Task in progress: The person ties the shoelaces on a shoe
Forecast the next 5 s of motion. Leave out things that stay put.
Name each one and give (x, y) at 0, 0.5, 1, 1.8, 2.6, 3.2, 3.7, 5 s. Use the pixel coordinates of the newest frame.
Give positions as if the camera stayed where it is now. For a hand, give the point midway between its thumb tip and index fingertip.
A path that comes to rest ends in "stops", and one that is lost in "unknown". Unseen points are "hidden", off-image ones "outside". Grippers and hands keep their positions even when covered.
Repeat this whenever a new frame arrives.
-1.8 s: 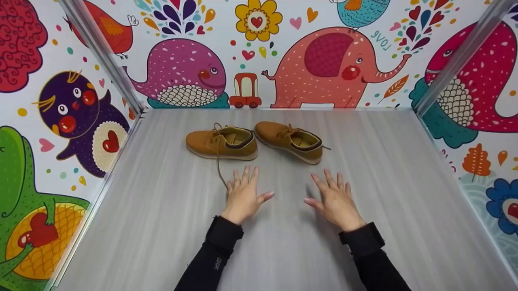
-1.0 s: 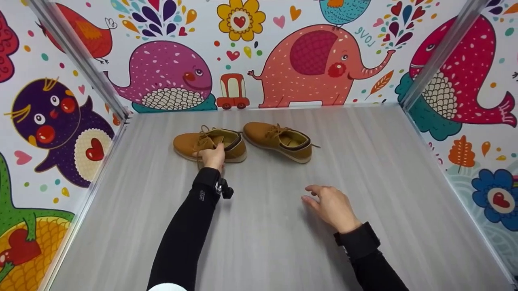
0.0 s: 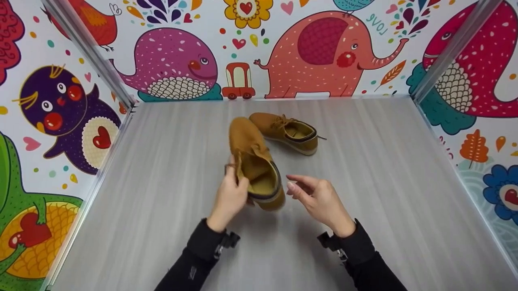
tan lace-up shoe: (255, 164) (286, 202) (284, 204) (287, 203) (287, 204) (287, 204) (289, 207) (286, 203)
left hand: (237, 168) (270, 199) (269, 198) (271, 189) (231, 191) (271, 150) (317, 165) (264, 173)
right hand: (288, 185) (298, 193) (305, 192) (316, 191) (345, 192) (344, 197) (348, 199) (277, 152)

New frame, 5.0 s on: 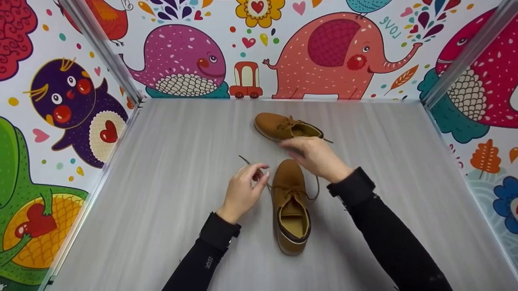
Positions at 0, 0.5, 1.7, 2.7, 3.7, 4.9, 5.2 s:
left hand: (269, 174) (288, 189) (267, 204) (291, 194) (288, 197) (277, 196) (261, 193)
right hand: (283, 154) (310, 204) (364, 194) (301, 195) (303, 202) (307, 204) (329, 206)

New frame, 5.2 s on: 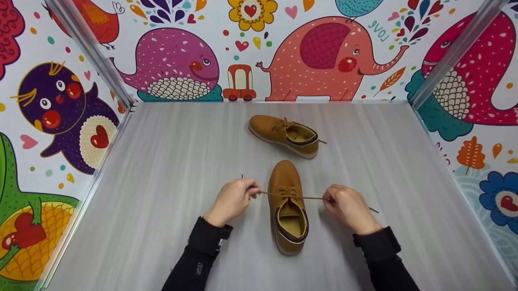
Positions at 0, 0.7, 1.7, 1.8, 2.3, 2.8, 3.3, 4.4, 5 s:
left hand: (259, 195) (257, 193) (275, 166) (277, 161) (279, 185) (278, 188) (284, 184) (280, 194) (281, 193)
right hand: (326, 205) (324, 205) (315, 215) (313, 213) (309, 197) (314, 180) (322, 180) (270, 175) (278, 203)

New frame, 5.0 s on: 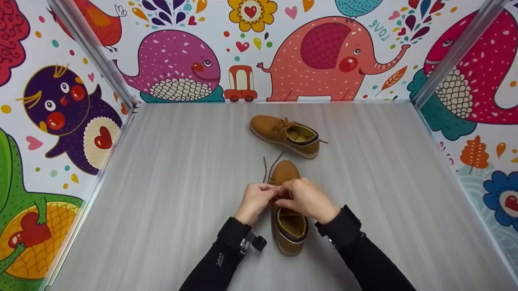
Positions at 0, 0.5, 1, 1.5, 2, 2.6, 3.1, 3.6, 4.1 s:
left hand: (281, 193) (277, 185) (275, 187) (277, 200) (279, 210) (276, 196) (272, 193) (283, 209) (277, 193)
right hand: (278, 203) (281, 200) (287, 193) (290, 187) stops

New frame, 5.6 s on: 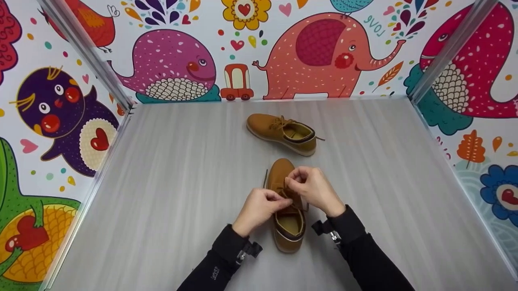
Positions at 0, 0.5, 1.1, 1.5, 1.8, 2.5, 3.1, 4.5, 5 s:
left hand: (289, 206) (283, 192) (280, 194) (279, 193) (279, 194) (281, 195) (286, 198) (283, 195) (282, 197)
right hand: (287, 185) (284, 196) (288, 212) (292, 206) (295, 198) (283, 195) (295, 194) (287, 194) (289, 193)

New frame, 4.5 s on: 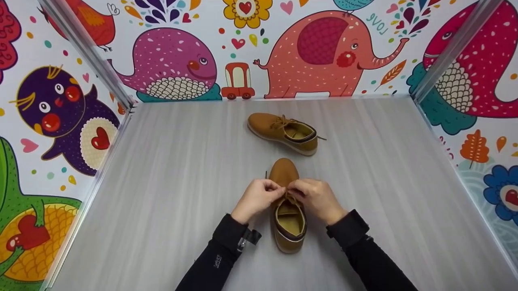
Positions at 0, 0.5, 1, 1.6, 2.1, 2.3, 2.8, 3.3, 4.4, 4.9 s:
left hand: (284, 195) (282, 197) (279, 195) (270, 196) (268, 186) (262, 186) (259, 193) (260, 192) (252, 192) (248, 194)
right hand: (288, 195) (290, 193) (296, 199) (306, 196) (305, 194) (306, 193) (303, 195) (305, 196) (308, 201) (312, 198)

